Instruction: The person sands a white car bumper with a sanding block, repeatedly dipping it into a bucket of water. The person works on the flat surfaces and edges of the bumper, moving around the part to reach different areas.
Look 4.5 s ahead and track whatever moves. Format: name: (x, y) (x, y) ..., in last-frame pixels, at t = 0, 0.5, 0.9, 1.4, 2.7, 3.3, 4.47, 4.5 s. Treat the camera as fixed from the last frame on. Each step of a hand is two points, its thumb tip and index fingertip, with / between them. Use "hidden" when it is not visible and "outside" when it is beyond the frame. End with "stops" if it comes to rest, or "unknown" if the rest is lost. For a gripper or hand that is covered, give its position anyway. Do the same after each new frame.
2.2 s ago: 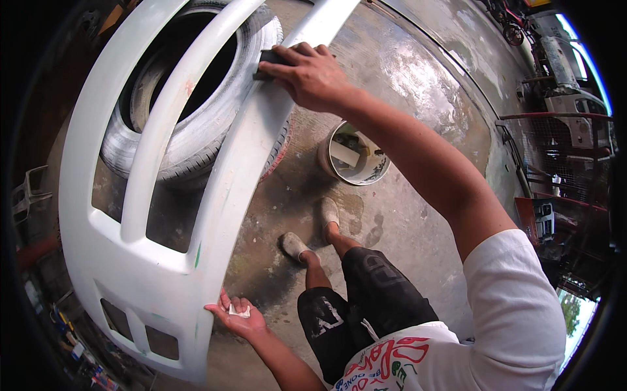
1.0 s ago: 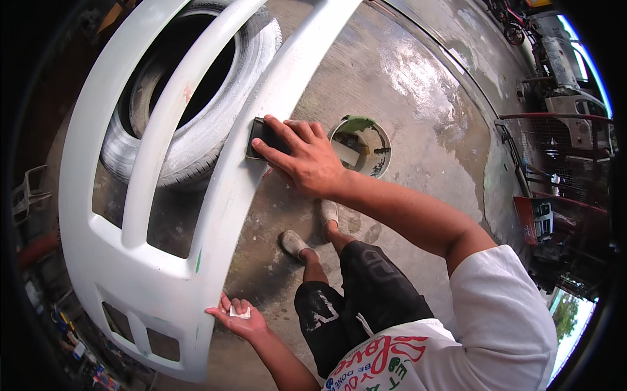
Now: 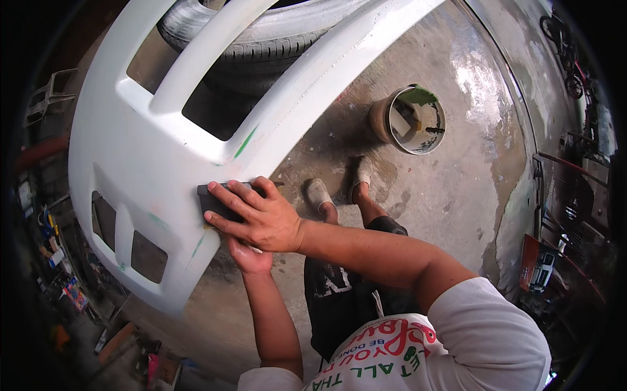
black sanding block wrapped in sandpaper: (221, 201) (280, 162) (304, 111) (294, 122) (344, 74) (240, 205) (190, 289) (196, 267)
small white soap-like piece: (255, 248) (229, 262) (208, 273) (203, 284) (211, 284) (201, 282) (174, 315) (175, 316)
left hand: (214, 228)/(226, 195) (195, 246)/(217, 230) (173, 263)/(196, 241) (168, 269)/(194, 258) (177, 270)/(205, 264) (169, 265)/(193, 255) (156, 302)/(169, 303) (156, 305)/(169, 304)
right hand: (237, 231)/(210, 220) (257, 181)/(294, 152) (278, 131)/(317, 106) (266, 139)/(301, 117) (320, 82)/(354, 70) (218, 223)/(240, 204) (185, 284)/(197, 273) (187, 276)/(199, 264)

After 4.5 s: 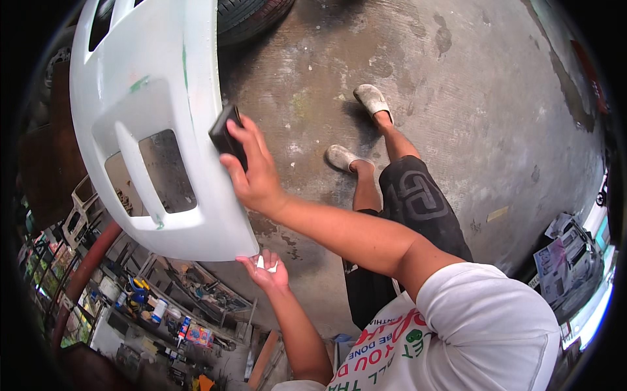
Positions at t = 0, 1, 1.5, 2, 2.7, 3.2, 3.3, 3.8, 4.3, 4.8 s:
black sanding block wrapped in sandpaper: (228, 135) (250, 212) (239, 168) outside outside hidden hidden hidden hidden outside
small white soap-like piece: (266, 265) (261, 265) (221, 201) (163, 59) outside hidden hidden hidden hidden outside
left hand: (236, 262)/(252, 253) (237, 251)/(254, 244) (252, 227)/(261, 216) (162, 43)/(159, 36) outside unknown
right hand: (224, 159)/(230, 125) (245, 231)/(245, 209) (233, 182)/(236, 152) outside outside unknown

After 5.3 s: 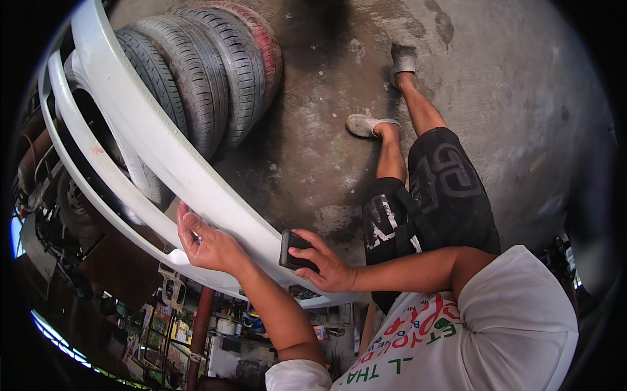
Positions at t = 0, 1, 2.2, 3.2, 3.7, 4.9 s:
black sanding block wrapped in sandpaper: (298, 251) hidden outside hidden hidden hidden
small white soap-like piece: (196, 238) (248, 255) hidden hidden hidden hidden
left hand: (185, 213)/(183, 205) (265, 225)/(230, 227) outside unknown
right hand: (277, 260)/(269, 238) outside outside unknown

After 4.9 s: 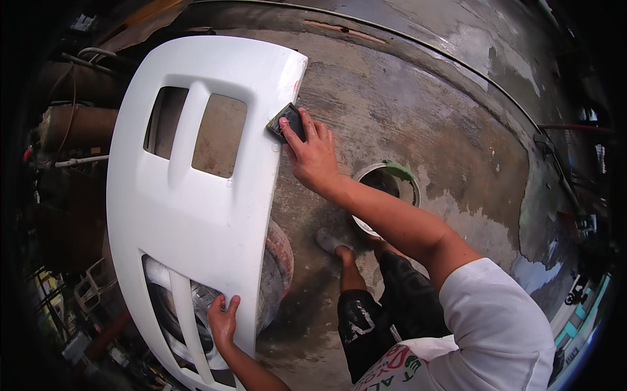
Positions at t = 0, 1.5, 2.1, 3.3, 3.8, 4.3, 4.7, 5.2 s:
black sanding block wrapped in sandpaper: (287, 124) (260, 251) (266, 202) (255, 258) (261, 187) (258, 271) (283, 136) (302, 120)
small white soap-like piece: hidden hidden hidden hidden hidden hidden (199, 281) (305, 115)
left hand: (235, 298)/(223, 301) (229, 304)/(222, 299) (225, 303)/(219, 302) (227, 306)/(218, 302) (228, 305)/(218, 303) (231, 307)/(220, 301) (212, 259)/(202, 251) (333, 105)/(318, 86)
right hand: (286, 169)/(267, 151) (252, 265)/(259, 246) (252, 235)/(261, 212) (249, 263)/(250, 248) (246, 221)/(253, 197) (250, 281)/(253, 261) (266, 156)/(278, 135) (298, 131)/(297, 117)

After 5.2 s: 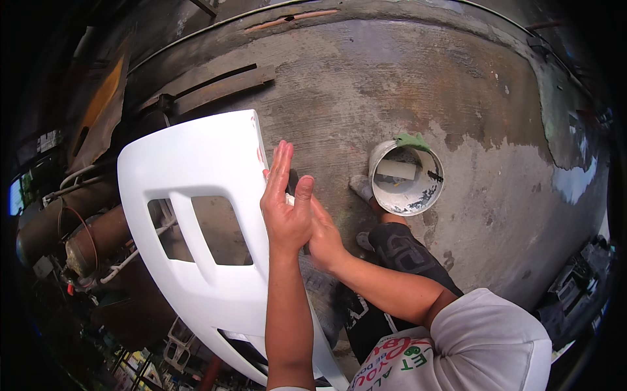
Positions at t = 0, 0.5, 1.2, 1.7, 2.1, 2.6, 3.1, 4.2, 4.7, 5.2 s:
black sanding block wrapped in sandpaper: (292, 183) (255, 190) (272, 157) (258, 117) (267, 151) (265, 139) (262, 114) (263, 182) (260, 116) (272, 181)
small white soap-like piece: (290, 199) (228, 235) hidden hidden hidden hidden hidden (247, 251) stops
left hand: (312, 178)/(287, 150) (232, 214)/(233, 209) (248, 213)/(247, 211) (247, 215)/(247, 211) (247, 218)/(246, 212) (244, 218)/(245, 213) (241, 219)/(241, 215) (244, 223)/(243, 216) (246, 221)/(244, 212) (248, 221)/(247, 213)
right hand: (294, 200)/(286, 179) (262, 202)/(247, 180) (276, 166)/(260, 147) (263, 155)/(251, 135) (264, 162)/(258, 138) (262, 147)/(262, 124) (258, 155)/(256, 131) (270, 187)/(253, 171) (262, 147)/(251, 125) (287, 189)/(262, 178)

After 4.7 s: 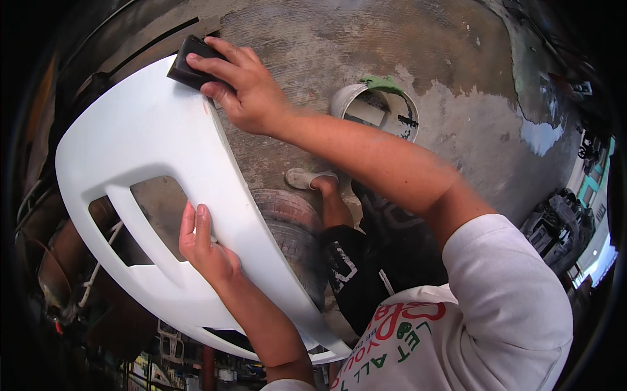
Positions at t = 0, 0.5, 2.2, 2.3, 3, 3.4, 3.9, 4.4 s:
black sanding block wrapped in sandpaper: (197, 65) (222, 148) (211, 125) (227, 155) (171, 136) (361, 147) (371, 121) (372, 117)
small white soap-like piece: (213, 239) (214, 240) (214, 238) (215, 240) (201, 239) (283, 238) hidden hidden
left hand: (199, 207)/(196, 195) (201, 206)/(199, 195) (199, 205)/(196, 193) (200, 207)/(196, 194) (182, 212)/(182, 194) (284, 215)/(274, 203) (353, 134)/(339, 132) (349, 134)/(346, 132)
right hand: (204, 106)/(187, 78) (244, 155)/(209, 147) (232, 148)/(198, 136) (236, 152)/(203, 145) (193, 149)/(163, 141) (365, 159)/(357, 141) (361, 102)/(363, 93) (381, 102)/(372, 109)

